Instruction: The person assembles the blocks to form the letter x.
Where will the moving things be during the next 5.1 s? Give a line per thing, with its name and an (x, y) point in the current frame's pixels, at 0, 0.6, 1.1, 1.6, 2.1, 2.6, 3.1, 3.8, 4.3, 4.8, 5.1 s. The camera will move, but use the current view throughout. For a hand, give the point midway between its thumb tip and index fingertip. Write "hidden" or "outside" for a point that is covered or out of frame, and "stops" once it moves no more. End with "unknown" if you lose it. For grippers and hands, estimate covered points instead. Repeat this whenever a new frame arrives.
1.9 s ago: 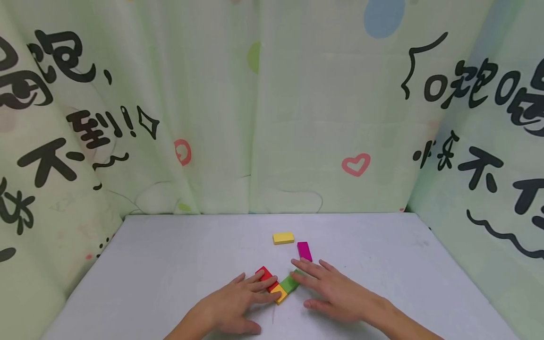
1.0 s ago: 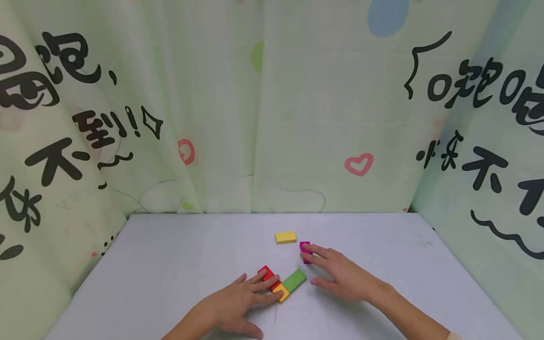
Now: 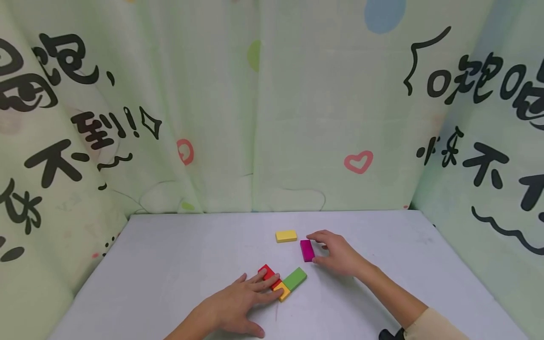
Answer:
magenta rectangular block: (307, 250) (307, 250) (308, 250) (307, 251) (307, 251) (308, 251) (310, 253) (312, 258) (314, 262) (314, 265) (313, 269)
right hand: (316, 247) (314, 247) (312, 249) (311, 249) (312, 248) (312, 250) (315, 251) (316, 256) (317, 259) (317, 263) (316, 266)

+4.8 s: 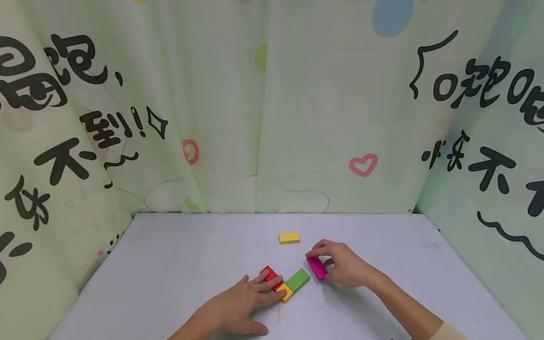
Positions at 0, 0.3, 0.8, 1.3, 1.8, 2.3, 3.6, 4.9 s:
magenta rectangular block: (317, 267) (316, 271) (314, 278) (314, 285) (312, 294) (309, 301) (304, 313) (301, 312)
right hand: (320, 265) (319, 268) (316, 275) (314, 282) (313, 292) (312, 297) (306, 308) (303, 308)

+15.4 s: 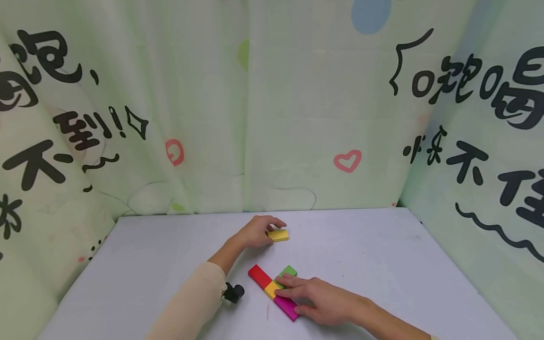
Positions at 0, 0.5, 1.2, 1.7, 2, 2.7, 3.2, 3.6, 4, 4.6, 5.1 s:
yellow rectangular block: (278, 235) (278, 237) (273, 241) (270, 244) (267, 248) (257, 255) (252, 271) (250, 280) (251, 289) (252, 299) (255, 305)
left hand: (287, 233) (288, 234) (283, 239) (279, 242) (277, 244) (267, 252) (264, 267) (262, 276) (264, 285) (265, 296) (268, 301)

